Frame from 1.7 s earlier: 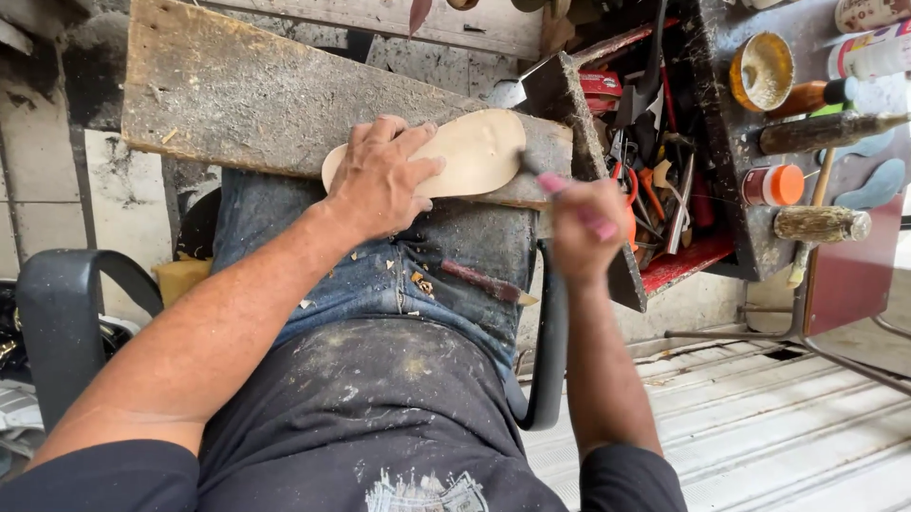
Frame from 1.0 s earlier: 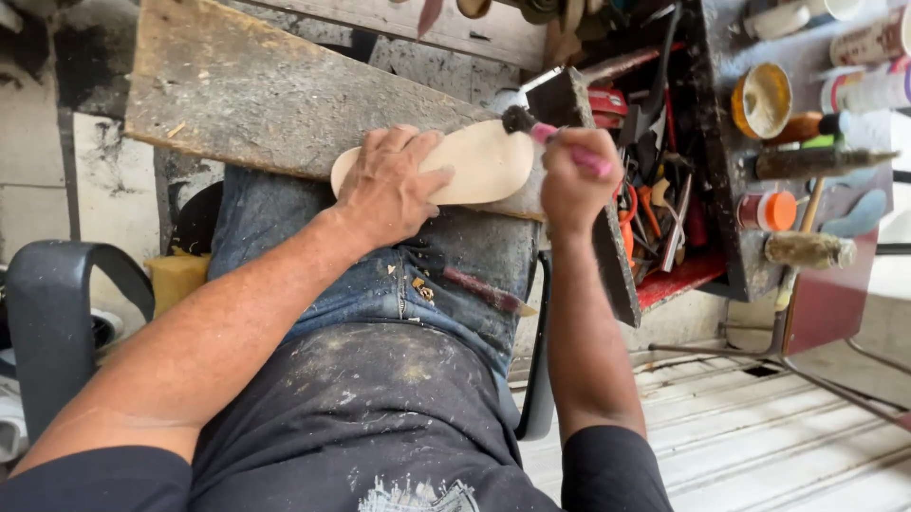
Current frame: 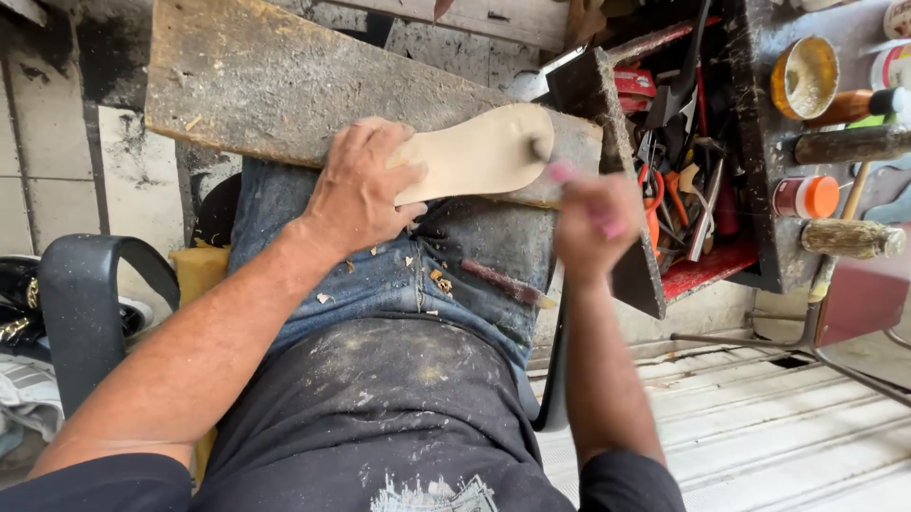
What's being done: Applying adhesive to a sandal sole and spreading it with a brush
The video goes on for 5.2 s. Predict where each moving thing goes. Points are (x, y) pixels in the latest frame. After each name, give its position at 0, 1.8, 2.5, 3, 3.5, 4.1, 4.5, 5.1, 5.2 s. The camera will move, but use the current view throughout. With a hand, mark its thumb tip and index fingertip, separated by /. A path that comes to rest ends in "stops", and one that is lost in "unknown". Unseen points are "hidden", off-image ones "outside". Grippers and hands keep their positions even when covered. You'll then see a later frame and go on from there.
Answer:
beige sandal sole: (455, 156) (473, 154) (475, 152) (483, 156) (478, 161) (468, 162) (475, 168) stops
pink-handled brush: (574, 185) (472, 311) (596, 224) (620, 165) (591, 137) (598, 161) (640, 185) (568, 201) (609, 169)
left hand: (420, 202)/(415, 175) (395, 162)/(413, 137) (476, 211)/(455, 142) (426, 217)/(451, 176) (427, 221)/(450, 177) (409, 224)/(439, 191) stops
right hand: (556, 194)/(548, 212) (472, 313)/(475, 318) (587, 225)/(595, 232) (605, 172)/(604, 179) (581, 137)/(577, 147) (594, 157)/(592, 165) (620, 181)/(624, 190) (592, 177)/(592, 189) (595, 166)/(598, 174)

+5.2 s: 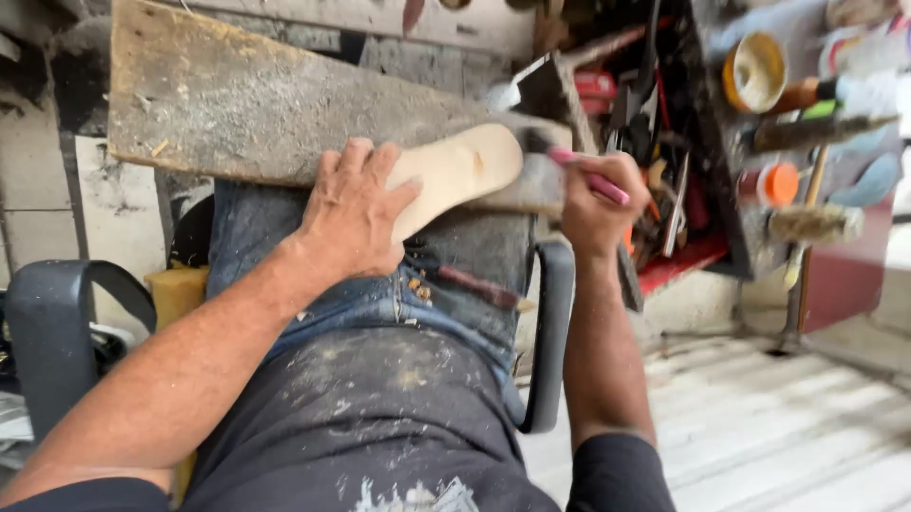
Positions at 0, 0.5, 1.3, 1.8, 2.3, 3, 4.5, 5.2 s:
beige sandal sole: (441, 174) (439, 176) (423, 177) (433, 177) (426, 179) (423, 173) (378, 137) (459, 167)
pink-handled brush: (574, 165) (583, 134) (506, 174) (443, 171) (460, 189) (597, 184) (629, 224) (595, 131)
left hand: (378, 232)/(409, 193) (379, 236)/(409, 193) (385, 235)/(375, 227) (379, 219)/(380, 226) (369, 215)/(372, 224) (369, 217)/(370, 226) (331, 140)/(307, 96) (450, 227)/(447, 160)
right hand: (560, 162)/(563, 170) (567, 130)/(567, 130) (509, 171)/(506, 183) (453, 181)/(438, 196) (512, 165)/(503, 180) (587, 176)/(581, 182) (639, 226)/(662, 240) (578, 153)/(578, 163)

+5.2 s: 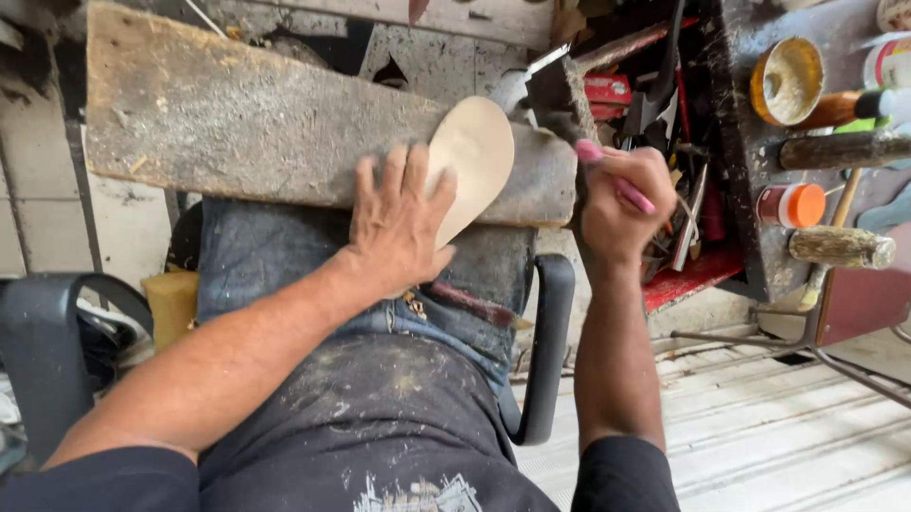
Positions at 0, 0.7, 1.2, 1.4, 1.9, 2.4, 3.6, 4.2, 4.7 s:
beige sandal sole: (455, 182) (426, 185) (424, 180) (420, 194) (415, 183) (389, 157) outside outside outside
pink-handled brush: (598, 161) (569, 142) (587, 128) (531, 278) (595, 187) (627, 253) (642, 239) stops
left hand: (444, 245)/(444, 175) (410, 221)/(435, 189) (424, 222)/(431, 191) (424, 214)/(433, 186) (414, 231)/(436, 192) (402, 163)/(386, 128) (362, 157)/(339, 89) (360, 154)/(339, 83) (362, 196)/(364, 77)
right hand: (581, 175)/(580, 187) (554, 145)/(551, 160) (577, 135)/(570, 151) (543, 238)/(563, 269) (615, 179)/(604, 195) (642, 247)/(646, 224) outside outside (404, 87)/(426, 49)

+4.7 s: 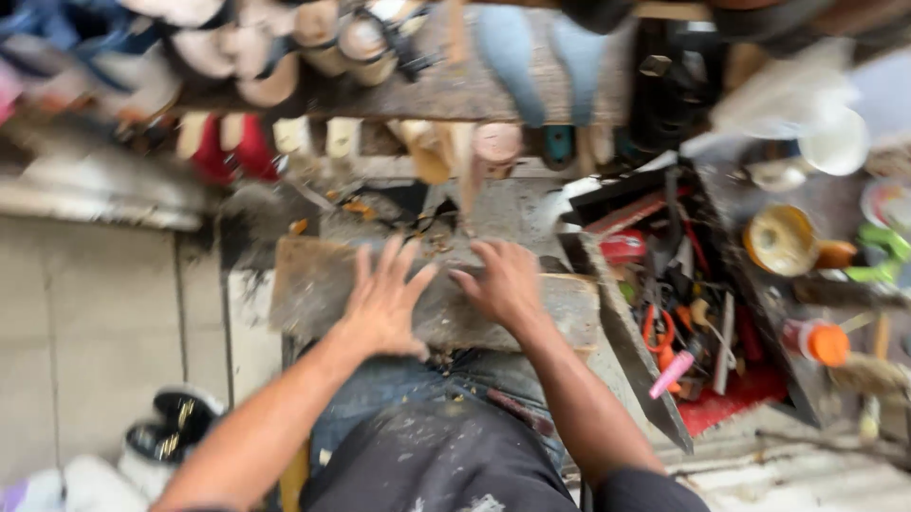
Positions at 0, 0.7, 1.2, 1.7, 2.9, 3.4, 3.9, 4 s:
dark rubber sole: hidden hidden hidden hidden outside outside outside (800, 328)
left hand: (430, 358)/(429, 274) (362, 315)/(346, 268) (404, 358)/(387, 308) (387, 310)/(369, 264) unknown
right hand: (457, 274)/(472, 246) (498, 353)/(493, 340) (474, 306)/(473, 294) (496, 386)/(496, 376) outside outside (888, 460)/(895, 422) (774, 390)/(826, 360)

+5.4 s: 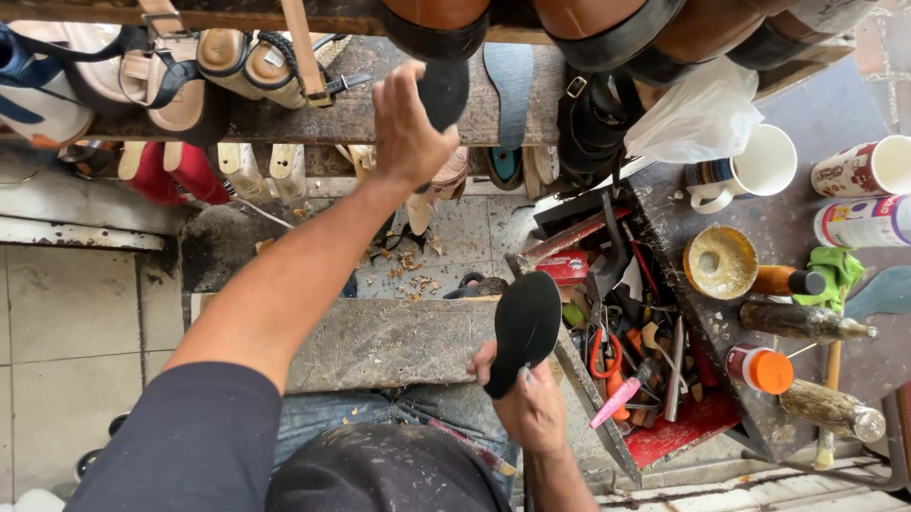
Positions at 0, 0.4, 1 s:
dark rubber sole: (522, 331) (502, 310) (459, 318)
dark rubber sole: (443, 97) (416, 215) (379, 281)
left hand: (453, 125)/(420, 71) (428, 242)/(378, 180) (360, 280)/(382, 242)
right hand: (520, 370)/(499, 335) (524, 346)/(492, 318) (452, 354)/(470, 335)

